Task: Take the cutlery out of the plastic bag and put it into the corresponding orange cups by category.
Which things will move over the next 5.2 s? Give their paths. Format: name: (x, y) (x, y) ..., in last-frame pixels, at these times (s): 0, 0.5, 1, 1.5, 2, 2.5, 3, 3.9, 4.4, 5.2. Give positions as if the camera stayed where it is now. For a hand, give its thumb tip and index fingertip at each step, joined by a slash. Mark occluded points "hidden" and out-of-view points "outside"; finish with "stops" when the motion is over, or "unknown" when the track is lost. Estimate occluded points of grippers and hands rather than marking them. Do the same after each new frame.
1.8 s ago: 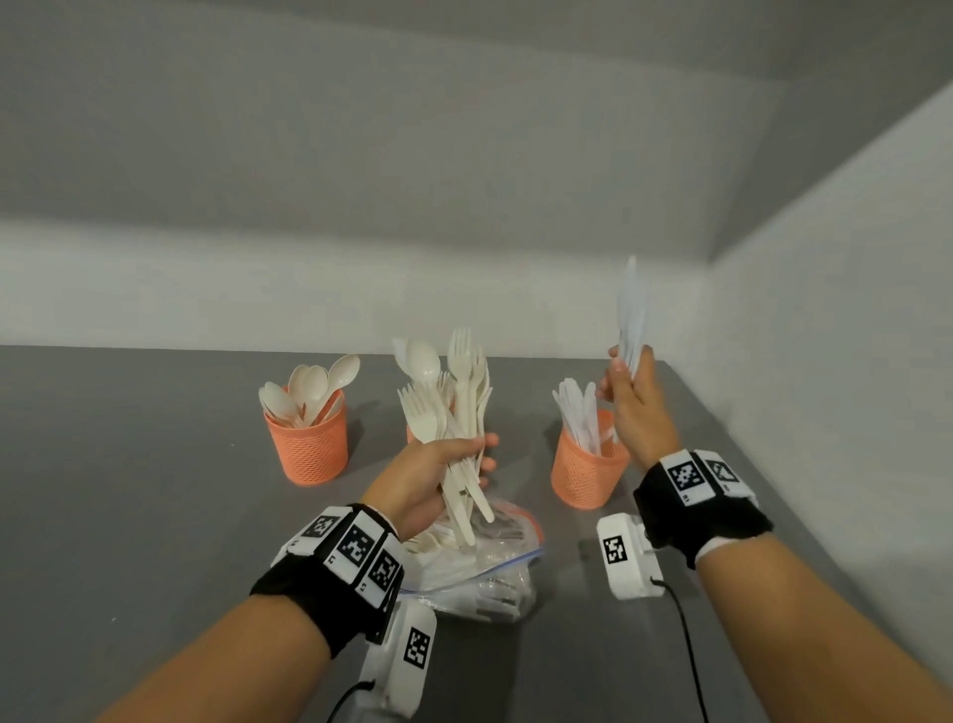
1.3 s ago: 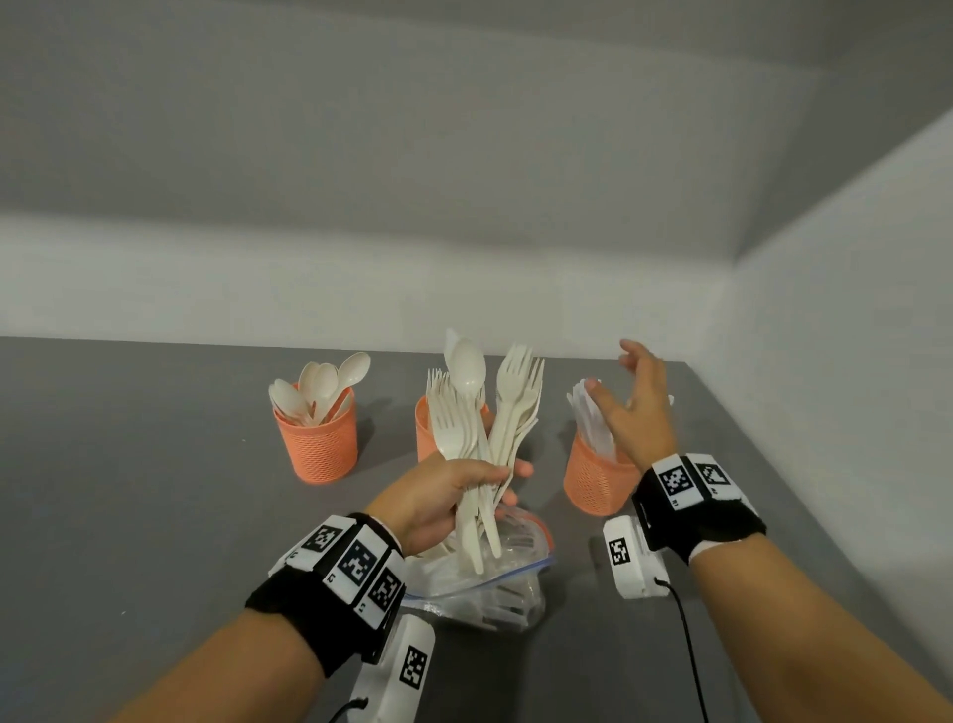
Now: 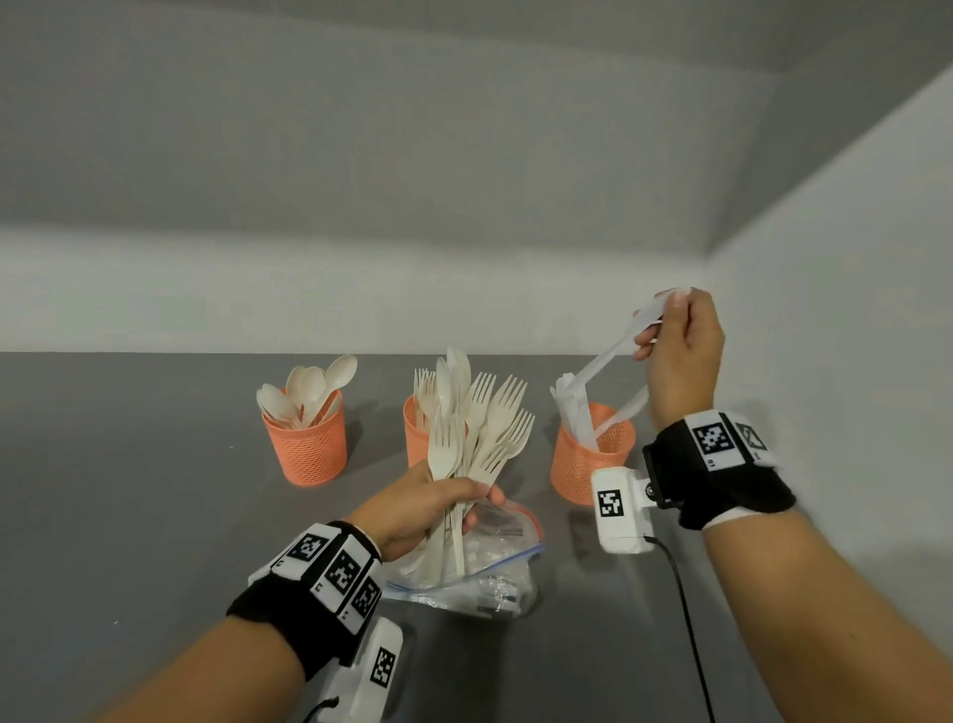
bunch of plastic forks and spoons: (462, 452) (473, 452) (482, 468) (456, 450) (458, 439) (439, 433) (395, 437) (348, 432) (371, 411) (383, 416)
white plastic knife: (618, 344) (574, 413) hidden hidden hidden hidden hidden hidden hidden hidden
white plastic knife: hidden (478, 408) (500, 420) (564, 372) (590, 406) hidden hidden hidden hidden hidden
bunch of cream plastic forks: hidden hidden hidden hidden hidden hidden (459, 441) (401, 385) (377, 407) (410, 408)
left hand: (492, 491)/(502, 494) (509, 504)/(516, 505) (509, 523)/(514, 507) (491, 457)/(501, 459) (490, 459)/(501, 449) (479, 441)/(488, 413) (434, 438)/(458, 437) (386, 421)/(384, 432) (402, 451)/(416, 423) (423, 468)/(424, 414)
right hand: (681, 294)/(652, 308) (567, 356)/(553, 353) (503, 373)/(500, 373) (636, 281)/(623, 281) (608, 393)/(604, 392) (452, 420)/(449, 404) (472, 402)/(450, 402) (433, 347)/(426, 366) (360, 422)/(370, 410) (394, 416)/(397, 405)

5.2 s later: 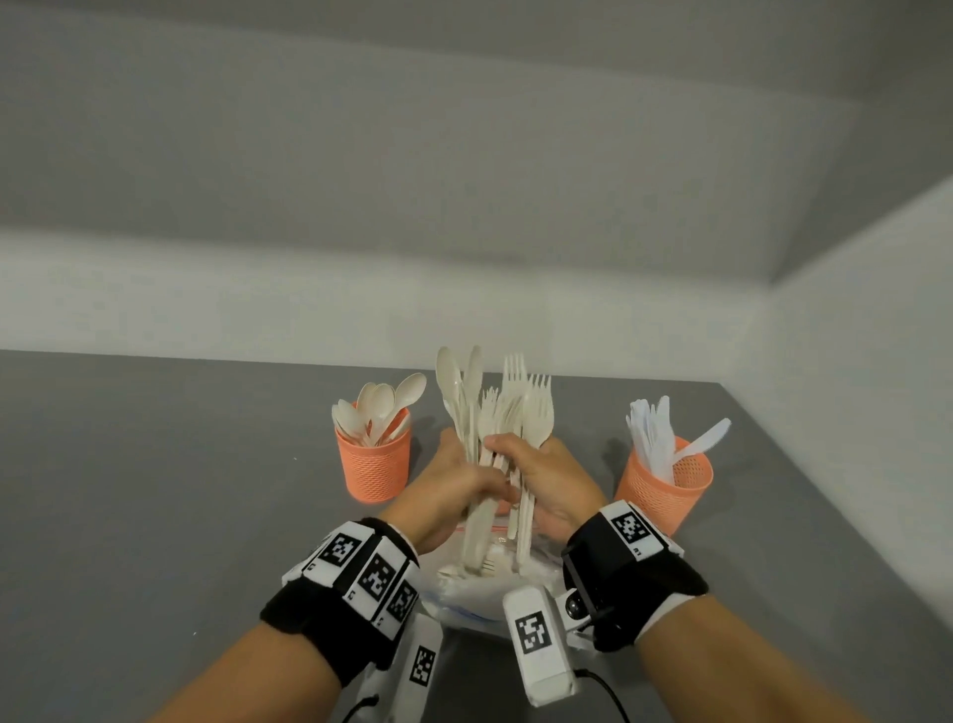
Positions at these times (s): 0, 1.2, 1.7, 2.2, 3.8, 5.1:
bunch of plastic forks and spoons: (468, 440) (411, 422) (421, 427) (444, 437) hidden (379, 414)
bunch of cream plastic forks: (524, 440) (527, 413) (519, 424) stops
left hand: (512, 496)/(504, 439) (431, 418)/(448, 415) (444, 427)/(467, 414) (468, 457)/(501, 430) unknown
right hand: (482, 441)/(479, 428) (508, 396)/(517, 388) (534, 378)/(526, 372) (440, 420)/(451, 404) unknown

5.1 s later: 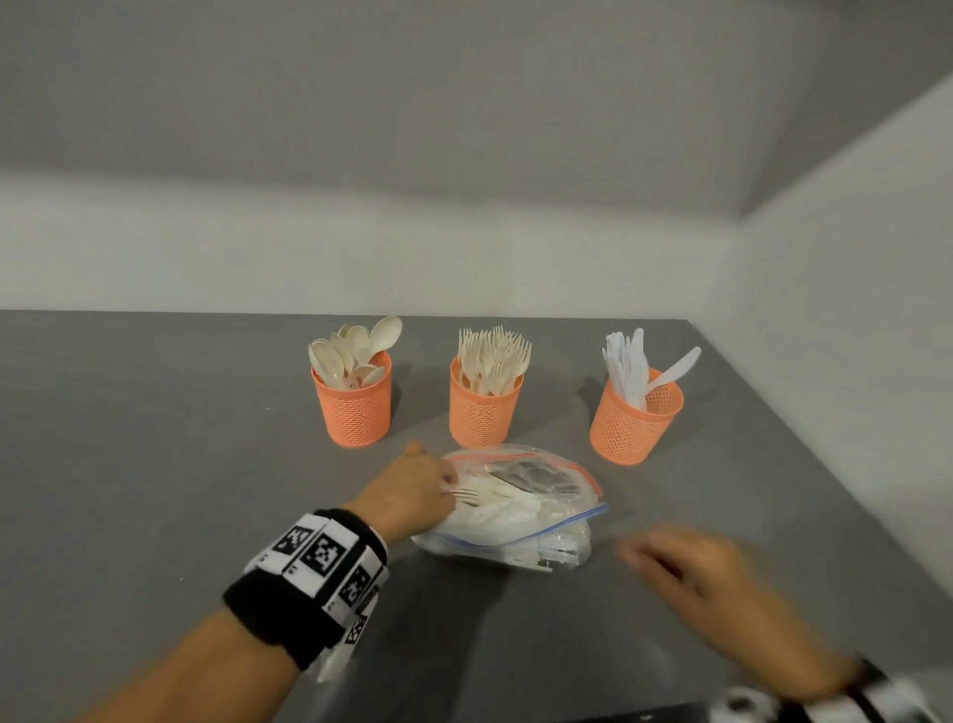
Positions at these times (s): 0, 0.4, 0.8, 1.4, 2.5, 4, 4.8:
clear plastic zip bag: hidden (476, 513) (479, 500) (510, 526) (506, 533) stops
bunch of plastic knives and spoons: hidden (460, 501) (466, 499) (556, 430) (511, 424) (503, 398) (519, 398)
bunch of white plastic knives: hidden hidden hidden hidden hidden (549, 415) (561, 393)

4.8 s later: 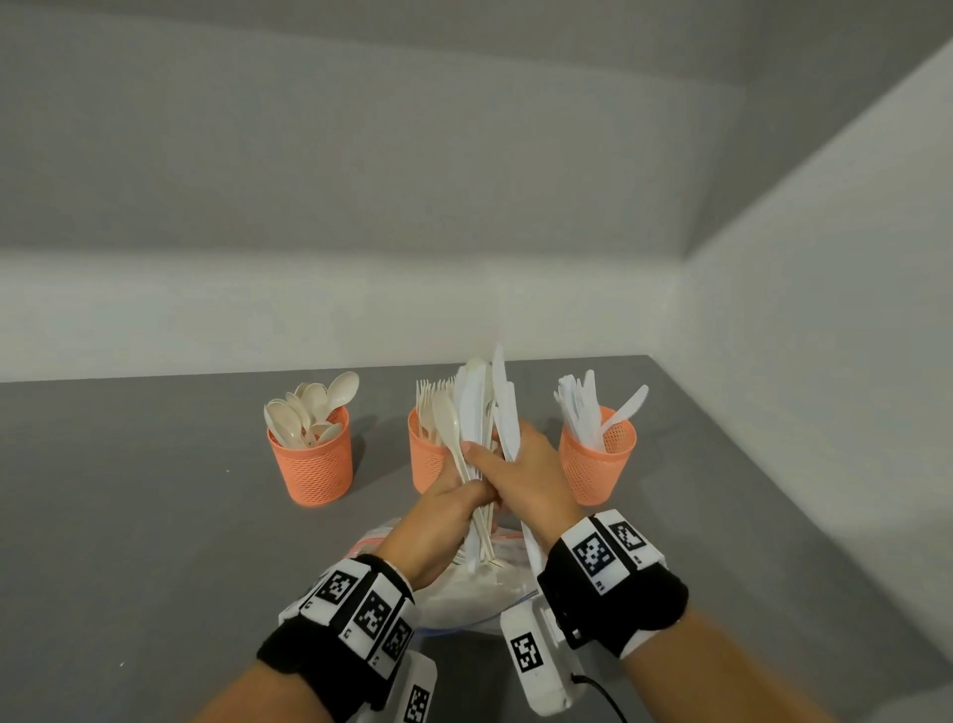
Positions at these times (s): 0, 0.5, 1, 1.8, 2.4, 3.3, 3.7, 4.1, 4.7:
bunch of plastic knives and spoons: (468, 447) (466, 437) (465, 428) (466, 429) (474, 421) (386, 419) (361, 428) (344, 434) (404, 431)
bunch of white plastic knives: (509, 440) (515, 453) (561, 439) (599, 410) (588, 411) hidden hidden hidden hidden
white plastic knife: hidden hidden hidden (458, 415) (476, 399) (455, 383) (461, 390) (450, 350) (626, 331)
left hand: (495, 490)/(506, 437) (494, 447)/(489, 416) (499, 438)/(484, 408) (497, 439)/(497, 436) (489, 444)/(488, 417) (403, 415)/(413, 412) (379, 408)/(391, 427) (362, 412)/(375, 425) (419, 413)/(444, 430)
right hand: (465, 440)/(478, 423) (499, 441)/(481, 434) (550, 408)/(534, 410) (602, 399)/(592, 400) (474, 385)/(470, 367) (488, 343)/(489, 331) (471, 382)/(468, 380) (469, 325)/(462, 321) (649, 316)/(650, 307)

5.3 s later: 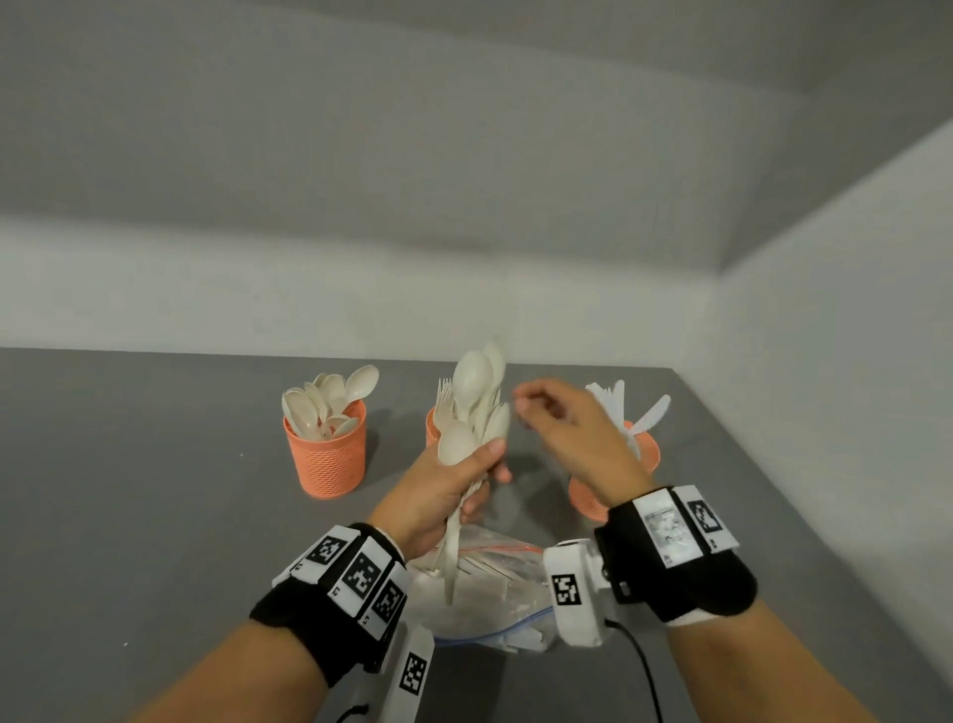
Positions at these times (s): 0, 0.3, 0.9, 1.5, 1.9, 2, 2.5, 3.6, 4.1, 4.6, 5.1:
clear plastic zip bag: (488, 593) (488, 593) (488, 593) (488, 593) (488, 593) (488, 593) (488, 593) hidden (435, 581) (433, 597) (459, 612)
bunch of plastic knives and spoons: (468, 440) (452, 448) (430, 446) (352, 418) (297, 374) (278, 358) hidden (336, 404) hidden hidden hidden
cream plastic fork: hidden hidden (458, 418) (499, 367) (471, 415) hidden hidden hidden hidden hidden hidden
bunch of mixed plastic cutlery: hidden hidden hidden hidden hidden hidden hidden hidden (419, 570) (434, 574) (494, 513)
left hand: (514, 434)/(503, 448) (469, 450)/(497, 485) (461, 474)/(438, 506) (393, 413)/(387, 429) (340, 376)/(332, 405) (324, 353)/(316, 374) unknown
right hand: (518, 401)/(507, 396) (464, 430)/(471, 441) (452, 414)/(430, 405) (528, 312)/(526, 313) (491, 383)/(485, 397) (493, 396)/(490, 402) unknown

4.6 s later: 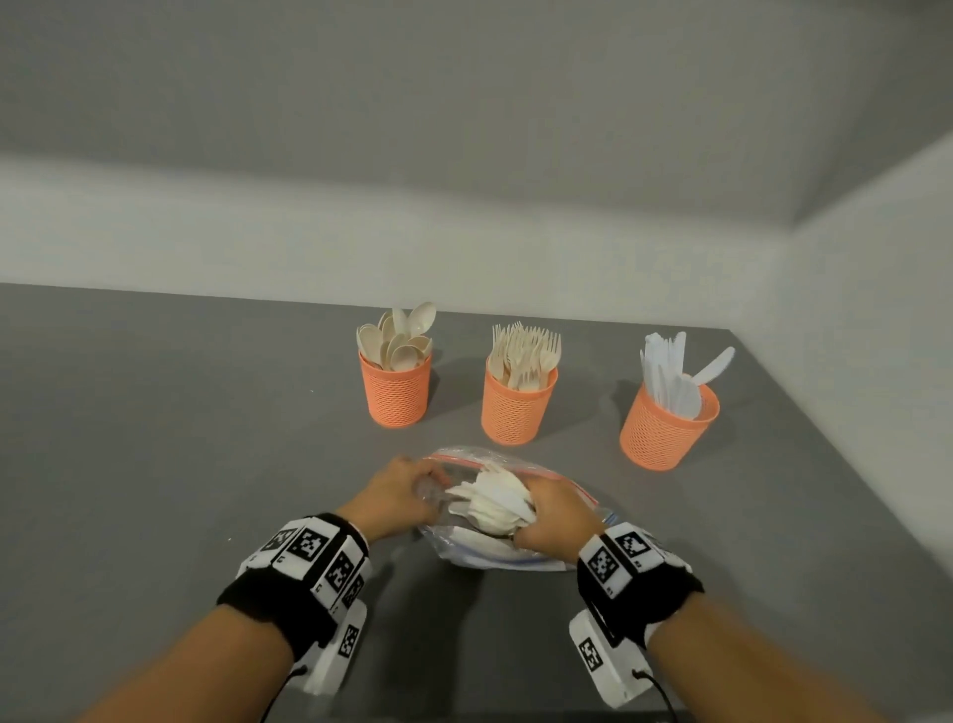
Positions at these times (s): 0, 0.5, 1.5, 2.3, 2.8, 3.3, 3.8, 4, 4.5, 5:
clear plastic zip bag: (503, 510) (540, 509) (553, 521) stops
bunch of mixed plastic cutlery: (493, 501) (555, 446) (563, 422) (534, 407) (528, 403) (535, 358) (514, 375) (510, 375) (542, 401) (555, 400)
white plastic knife: hidden (593, 443) (586, 432) (569, 421) (589, 407) (523, 359) (576, 323) (682, 303) (588, 375) (619, 420)
white plastic knife: hidden hidden hidden (500, 389) (494, 381) (514, 372) (538, 360) (600, 357) (584, 386) (609, 441)
left hand: (439, 516)/(455, 484) (531, 506)/(504, 394) (597, 450)/(592, 445) (564, 428)/(579, 416) (561, 432)/(573, 417) (548, 399)/(560, 400) (535, 413)/(521, 396) (539, 407)/(525, 390) (570, 435)/(587, 429) (597, 446)/(582, 391)
right hand: (510, 530)/(495, 488) (534, 476)/(537, 443) (553, 385)/(532, 383) (571, 400)/(561, 415) (594, 395)/(583, 403) (499, 384)/(522, 358) (548, 316)/(542, 322) (655, 276)/(639, 294) (531, 401)/(562, 373) (559, 406)/(557, 401)

